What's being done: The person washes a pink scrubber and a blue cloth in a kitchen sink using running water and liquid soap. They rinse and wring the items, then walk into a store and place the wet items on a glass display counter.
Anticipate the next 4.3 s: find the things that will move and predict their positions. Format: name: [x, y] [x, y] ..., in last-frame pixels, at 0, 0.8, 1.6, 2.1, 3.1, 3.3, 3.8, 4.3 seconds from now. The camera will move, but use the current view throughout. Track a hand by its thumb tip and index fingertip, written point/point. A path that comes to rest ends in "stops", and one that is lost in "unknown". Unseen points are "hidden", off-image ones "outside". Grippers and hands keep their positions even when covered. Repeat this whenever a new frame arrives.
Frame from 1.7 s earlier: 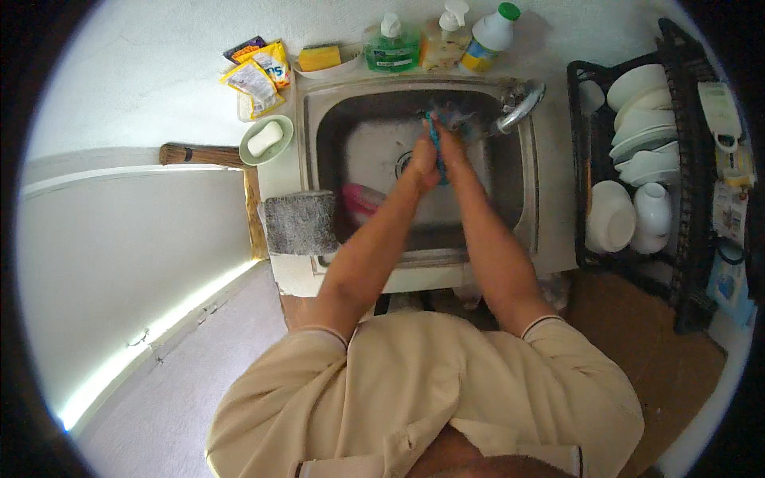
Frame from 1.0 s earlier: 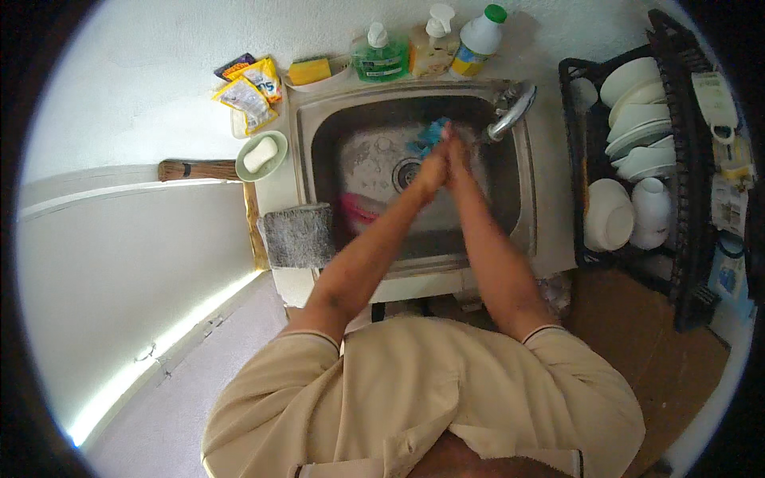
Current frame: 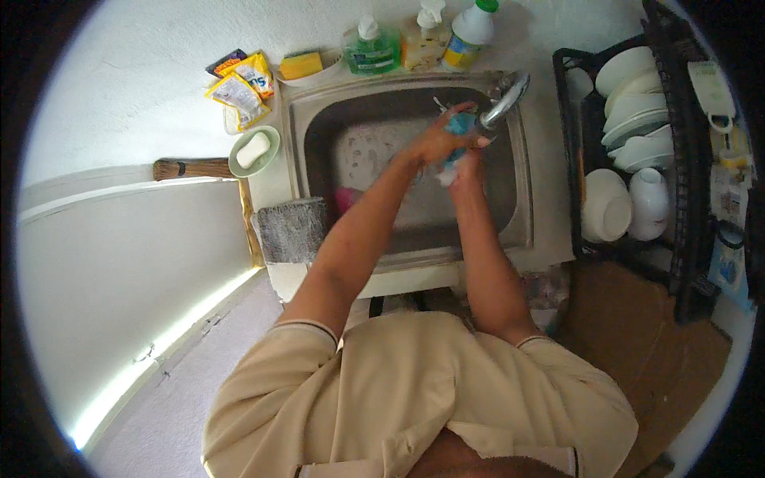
blue cloth: [459, 129] [428, 133] [431, 138] [425, 130] [455, 133] [455, 123] [450, 137] [453, 118]
left hand: [481, 134]/[471, 119] [380, 107]/[394, 110] [445, 112]/[443, 112] [456, 113]/[439, 105] [445, 121]/[443, 127] [458, 127]/[447, 117] [457, 115]/[437, 112] [473, 118]/[464, 119]
right hand: [468, 129]/[454, 122] [479, 125]/[460, 109] [447, 128]/[437, 124] [455, 130]/[440, 117] [467, 126]/[455, 128] [467, 136]/[443, 132] [454, 135]/[446, 123] [465, 118]/[444, 115]

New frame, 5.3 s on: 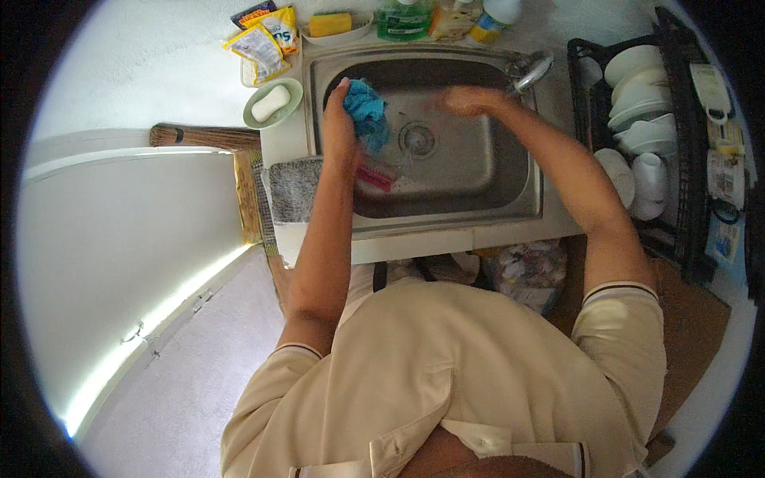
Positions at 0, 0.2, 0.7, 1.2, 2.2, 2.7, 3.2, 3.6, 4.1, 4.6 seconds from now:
blue cloth: [367, 115] [374, 102] [385, 102] [431, 101] [460, 112] [447, 108] [453, 105] [487, 115] [464, 95] [437, 93]
left hand: [345, 83]/[362, 89] [346, 82]/[356, 84] [361, 71]/[371, 77] [432, 85]/[423, 93] [493, 127]/[483, 119] [463, 96]/[465, 108] [432, 99]/[432, 96] [478, 93]/[460, 91] [482, 97]/[464, 100] [439, 78]/[427, 83]
right hand: [471, 116]/[471, 108] [456, 131]/[454, 128] [516, 186]/[525, 171] [525, 175]/[545, 174] [505, 109]/[481, 108] [465, 112]/[449, 108] [455, 96]/[447, 98] [492, 99]/[462, 90] [467, 97]/[448, 96] [450, 67]/[428, 70]

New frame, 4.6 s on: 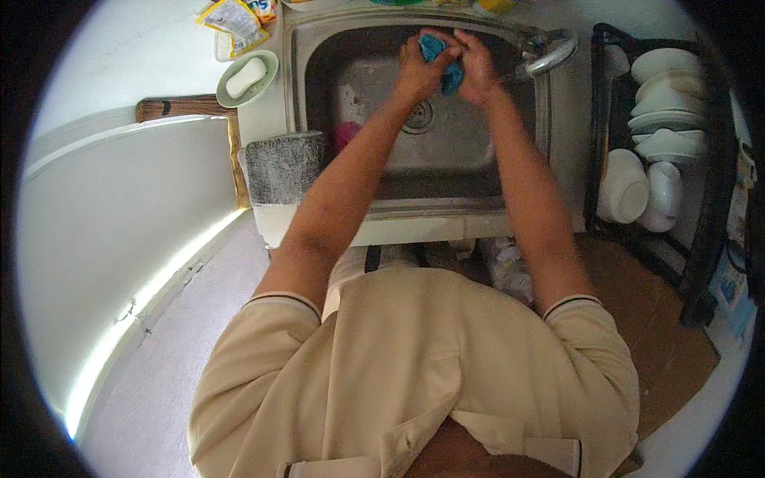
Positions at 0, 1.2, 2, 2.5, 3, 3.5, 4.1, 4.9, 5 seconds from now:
blue cloth: [441, 63] [402, 91] [466, 88] [470, 84] [485, 72] [480, 81] [427, 82] stops
pink scrub brush: [347, 135] [347, 135] [347, 135] [347, 135] [347, 135] [347, 135] [347, 135] [469, 69] [478, 62]
left hand: [444, 48]/[431, 51] [426, 48]/[405, 47] [506, 85]/[476, 54] [475, 77]/[466, 55] [486, 69]/[463, 54] [501, 60]/[494, 70] [413, 56]/[413, 61] [420, 72]/[421, 74] [419, 76]/[420, 79]
right hand: [458, 36]/[432, 38] [351, 237]/[339, 207] [506, 93]/[476, 77] [477, 88]/[464, 79] [492, 67]/[475, 56] [494, 64]/[474, 60] [456, 56]/[445, 53] [469, 83]/[483, 53] [473, 80]/[488, 50]

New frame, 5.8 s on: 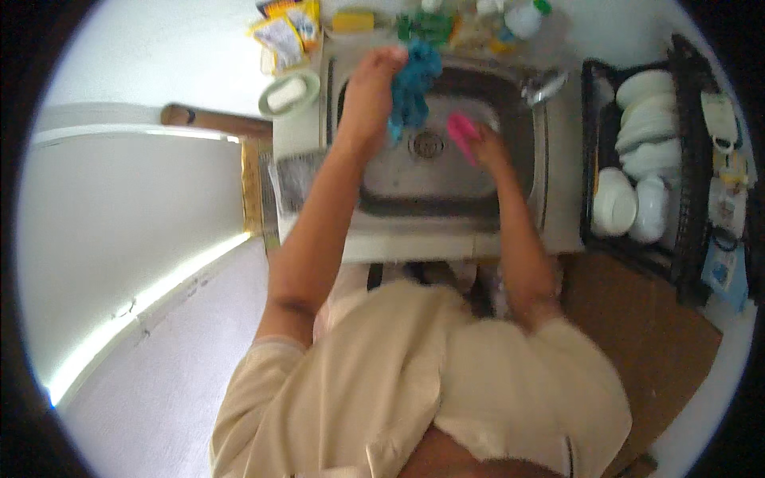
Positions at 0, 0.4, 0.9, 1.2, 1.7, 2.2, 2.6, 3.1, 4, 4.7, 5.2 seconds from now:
blue cloth: [412, 87] [486, 126] [521, 124] [480, 92] [499, 124] [489, 120] [463, 121] [473, 115] [506, 122] [479, 119] [477, 126]
pink scrub brush: [465, 137] [539, 141] [554, 75] stops
left hand: [403, 55]/[415, 59] [483, 108]/[478, 107] [512, 102]/[505, 102] [478, 90]/[473, 89] [502, 107]/[496, 86] [492, 96]/[490, 108] [417, 83]/[431, 86] [505, 118]/[511, 110] [498, 112]/[491, 97] [481, 99]/[476, 94] [493, 97]/[489, 84]
right hand: [463, 143]/[471, 131] [537, 139]/[547, 135] [526, 134]/[507, 128] [484, 114]/[480, 107] [507, 110]/[489, 101] [493, 105]/[479, 99] [485, 98]/[473, 94] [501, 105]/[490, 112] [520, 91]/[535, 100] [490, 118]/[472, 107] [486, 109]/[478, 92]

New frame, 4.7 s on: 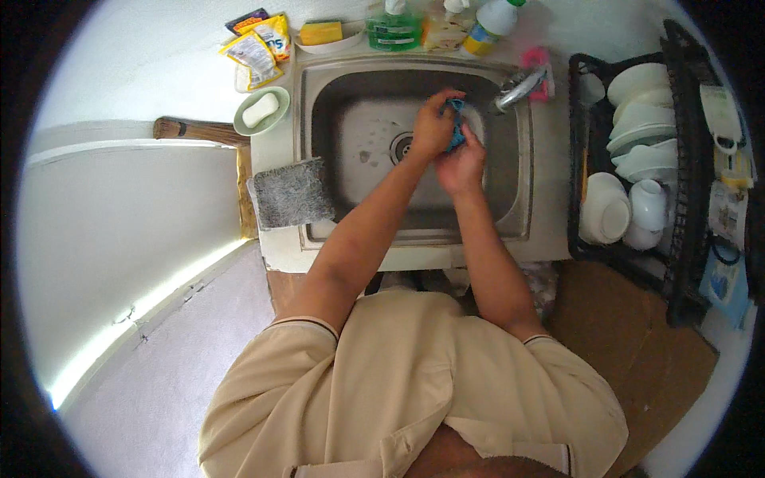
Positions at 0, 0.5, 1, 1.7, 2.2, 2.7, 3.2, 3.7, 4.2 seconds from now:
blue cloth: [455, 125] [450, 133] [434, 140] [347, 120] [252, 210] [336, 214] [296, 197] [253, 214] [253, 214]
gray scrubbing cloth: [293, 192] [293, 192] [293, 192] [293, 192] [305, 185] [389, 161] [435, 146] [440, 183] [400, 144]
left hand: [461, 103]/[457, 97] [472, 101]/[471, 86] [453, 94]/[455, 111] [372, 129]/[363, 96] [250, 165]/[264, 175] [374, 148]/[371, 133] [308, 160]/[297, 132] [471, 129]/[457, 93] [376, 106]/[383, 95]
right hand: [472, 122]/[453, 111] [463, 114]/[457, 96] [453, 101]/[433, 100] [413, 102]/[383, 93] [314, 185]/[322, 171] [379, 174]/[373, 151] [424, 147]/[412, 118] [410, 352]/[197, 219] [369, 146]/[379, 139]

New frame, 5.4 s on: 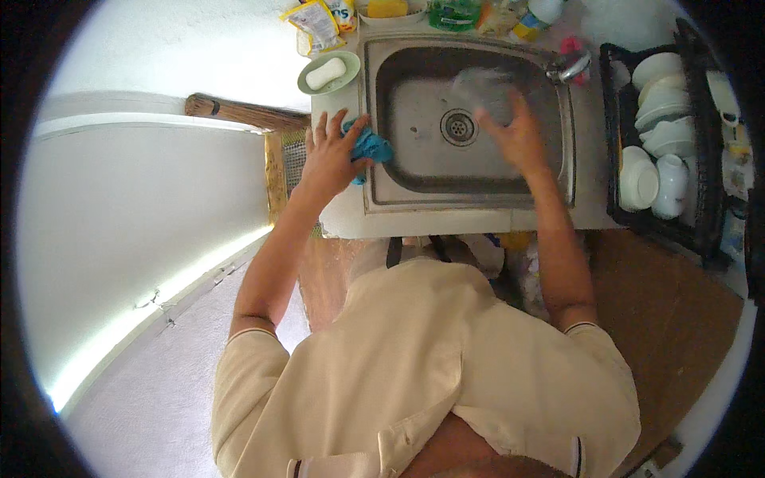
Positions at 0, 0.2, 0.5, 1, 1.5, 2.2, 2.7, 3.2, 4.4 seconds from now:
blue cloth: [366, 147] [369, 150] [478, 122] [522, 141] [626, 176] [547, 136] hidden [441, 80] [433, 79]
gray scrubbing cloth: [484, 94] [496, 148] [585, 152] [562, 152] [520, 153] stops
left hand: [362, 144]/[368, 108] [370, 142]/[362, 113] [451, 104]/[437, 86] [468, 103]/[463, 88] [506, 62]/[491, 18] [546, 86]/[556, 58] unknown
right hand: [484, 110]/[511, 80] [486, 156]/[519, 131] [565, 169]/[602, 167] [525, 108]/[521, 102] [559, 60]/[554, 33] [466, 132]/[460, 91] [667, 119]/[605, 218] [432, 80]/[434, 70] [427, 101]/[440, 94]

